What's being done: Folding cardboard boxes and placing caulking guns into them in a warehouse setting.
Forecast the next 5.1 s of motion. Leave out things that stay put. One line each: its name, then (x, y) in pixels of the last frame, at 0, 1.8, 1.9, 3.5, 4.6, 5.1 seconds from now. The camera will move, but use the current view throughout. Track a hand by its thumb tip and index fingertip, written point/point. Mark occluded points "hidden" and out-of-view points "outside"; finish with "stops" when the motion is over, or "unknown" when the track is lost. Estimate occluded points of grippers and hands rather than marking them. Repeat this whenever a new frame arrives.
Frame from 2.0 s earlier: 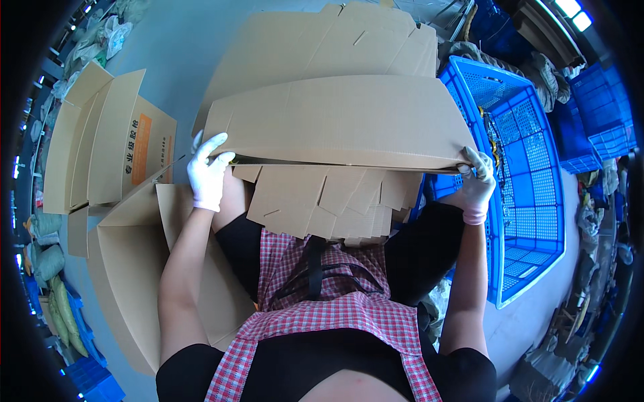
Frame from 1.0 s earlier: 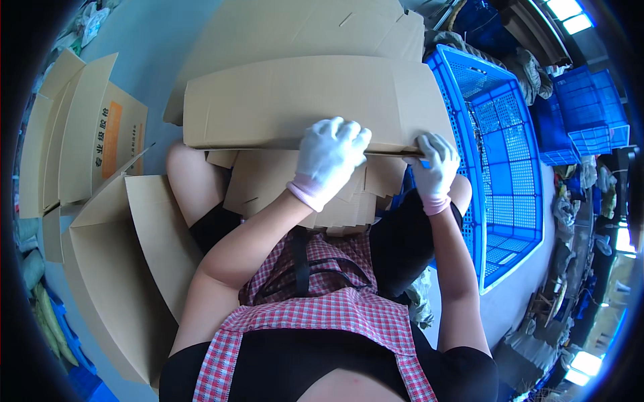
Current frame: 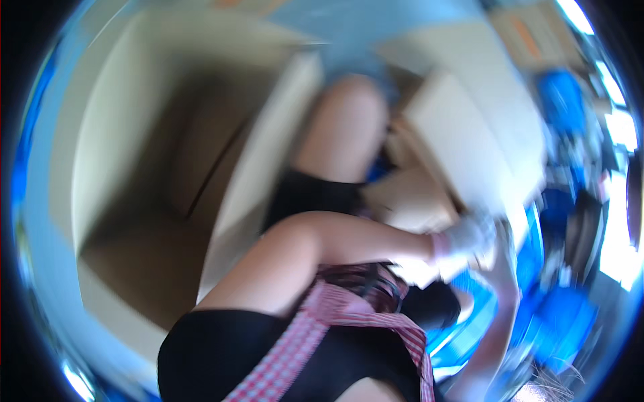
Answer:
long brown cardboard box: (468, 156) (482, 190) (479, 197) stops
olive caulking gun with yellow caps: hidden (539, 234) (539, 234) (539, 234) (490, 166) (481, 139)
left hand: (482, 233)/(494, 225) (557, 168)/(558, 157) (560, 143)/(556, 132) (544, 218)/(562, 225) (479, 220)/(478, 211) (504, 220)/(503, 212)
right hand: (477, 259)/(502, 219) (531, 267)/(536, 255) (536, 279)/(540, 262) (542, 296)/(552, 284) (508, 229)/(507, 227) (507, 218)/(506, 214)

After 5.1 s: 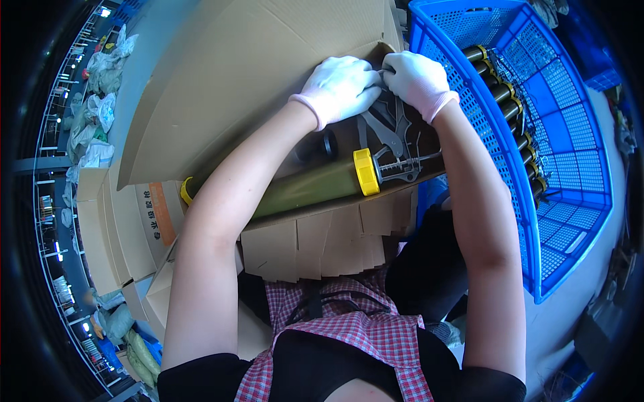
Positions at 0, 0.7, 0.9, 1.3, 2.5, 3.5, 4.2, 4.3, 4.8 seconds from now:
long brown cardboard box: (312, 146) (312, 146) (312, 146) (312, 146) (312, 146) (312, 146) (300, 139) (275, 155) (289, 153)
olive caulking gun with yellow caps: (236, 143) (230, 153) (233, 152) (273, 127) (235, 145) (276, 120) (222, 167) (222, 167) hidden
olive caulking gun with yellow caps: (307, 187) (307, 187) (307, 187) (307, 187) (307, 187) (308, 183) (303, 169) (291, 174) hidden
left hand: (375, 90)/(369, 84) (370, 87)/(372, 76) (336, 98)/(336, 88) (341, 140)/(332, 139) (370, 92)/(370, 86) (358, 125)/(361, 128) (309, 72)/(302, 74) (129, 57)/(106, 60) (260, 194)/(241, 155)
right hand: (387, 74)/(388, 71) (387, 70)/(388, 66) (395, 58)/(401, 55) (371, 95)/(394, 96) (382, 73)/(382, 66) (356, 124)/(393, 100) (378, 106)/(403, 67) (379, 105)/(386, 71) (442, 143)/(441, 94)

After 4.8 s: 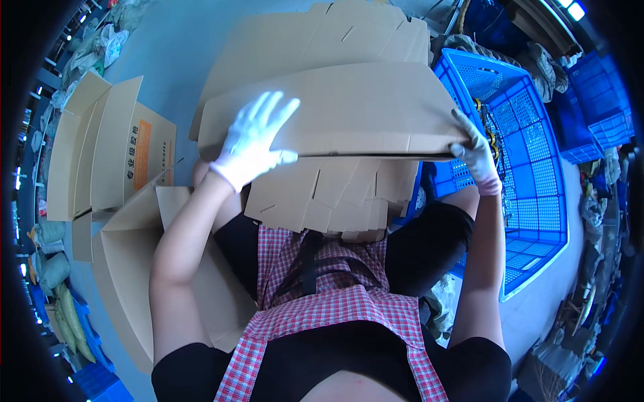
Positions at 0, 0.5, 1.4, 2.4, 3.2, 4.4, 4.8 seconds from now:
long brown cardboard box: (337, 116) (317, 114) (224, 172) (223, 267) hidden hidden hidden
long brown cardboard box: (317, 38) (317, 38) hidden (248, 99) (197, 114) (341, 122) (358, 126)
left hand: (289, 145)/(293, 102) (299, 156)/(300, 138) (150, 81)/(164, 58) (234, 258)/(229, 256) (145, 164)/(157, 138) (320, 190)/(316, 181) (329, 186)/(329, 178)
right hand: (451, 145)/(454, 114) (363, 157)/(362, 123) (261, 54)/(251, 50) (205, 125)/(212, 98) (235, 142)/(220, 79) (399, 196)/(367, 173) (388, 188)/(361, 173)

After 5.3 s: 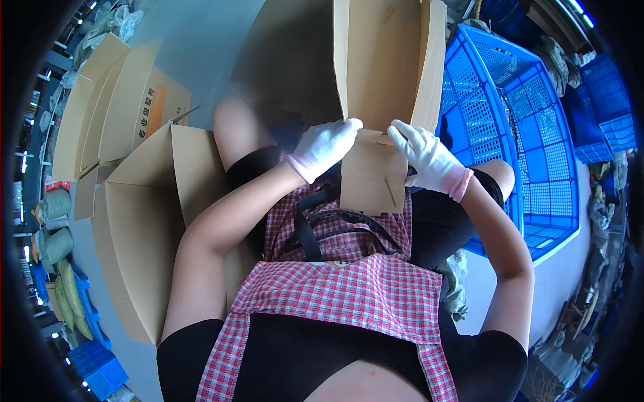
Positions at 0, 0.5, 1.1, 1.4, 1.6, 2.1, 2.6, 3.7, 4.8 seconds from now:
long brown cardboard box: (382, 80) (399, 70) (394, 56) (305, 69) (296, 101) (367, 68) (368, 63) (373, 59) (377, 59)
left hand: (351, 134)/(354, 125) (365, 150)/(377, 113) (347, 106)/(333, 78) (129, 75)/(136, 40) (116, 72)/(117, 48) (275, 83)/(281, 63) (315, 96)/(312, 91) (326, 114)/(326, 114) (331, 149)/(330, 148)
right hand: (410, 179)/(391, 129) (414, 142)/(442, 107) (349, 140)/(355, 136) (456, 17)/(470, 8) (423, 45)/(418, 34) (448, 141)/(443, 121) (423, 117)/(422, 108) (422, 108)/(423, 103) (413, 93)/(415, 81)

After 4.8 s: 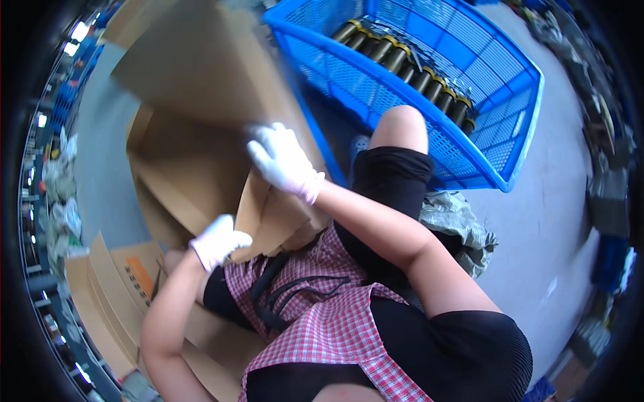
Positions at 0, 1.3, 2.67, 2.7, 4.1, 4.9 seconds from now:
long brown cardboard box: (201, 161) (208, 120) (203, 191) (203, 191) (236, 168) (223, 165)
olive caulking gun with yellow caps: hidden (363, 29) (190, 181) (188, 180) (207, 159) (197, 170)
left hand: (247, 240)/(248, 237) (275, 117)/(250, 82) (193, 216)/(178, 190) (191, 226)/(173, 195) (199, 190)/(185, 176) (247, 176)/(249, 160)
right hand: (254, 148)/(251, 131) (349, 74)/(358, 65) (272, 40)/(264, 56) (258, 36)/(251, 59) (291, 83)/(293, 81) (386, 59)/(390, 69)

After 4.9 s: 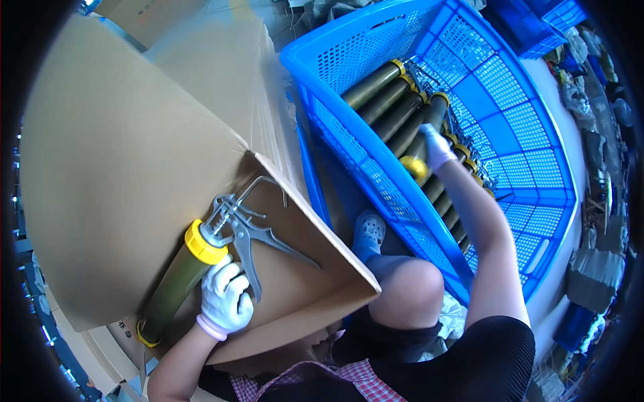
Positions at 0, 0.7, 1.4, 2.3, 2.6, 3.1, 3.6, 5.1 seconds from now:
olive caulking gun with yellow caps: (181, 276) (166, 285) (166, 285) (166, 285) (166, 285) (166, 285) (167, 264) (167, 269)
olive caulking gun with yellow caps: (429, 129) outside outside (218, 296) (217, 306) (224, 313) (229, 296) (227, 289)
right hand: (420, 127)/(419, 135) outside/(281, 398) unknown

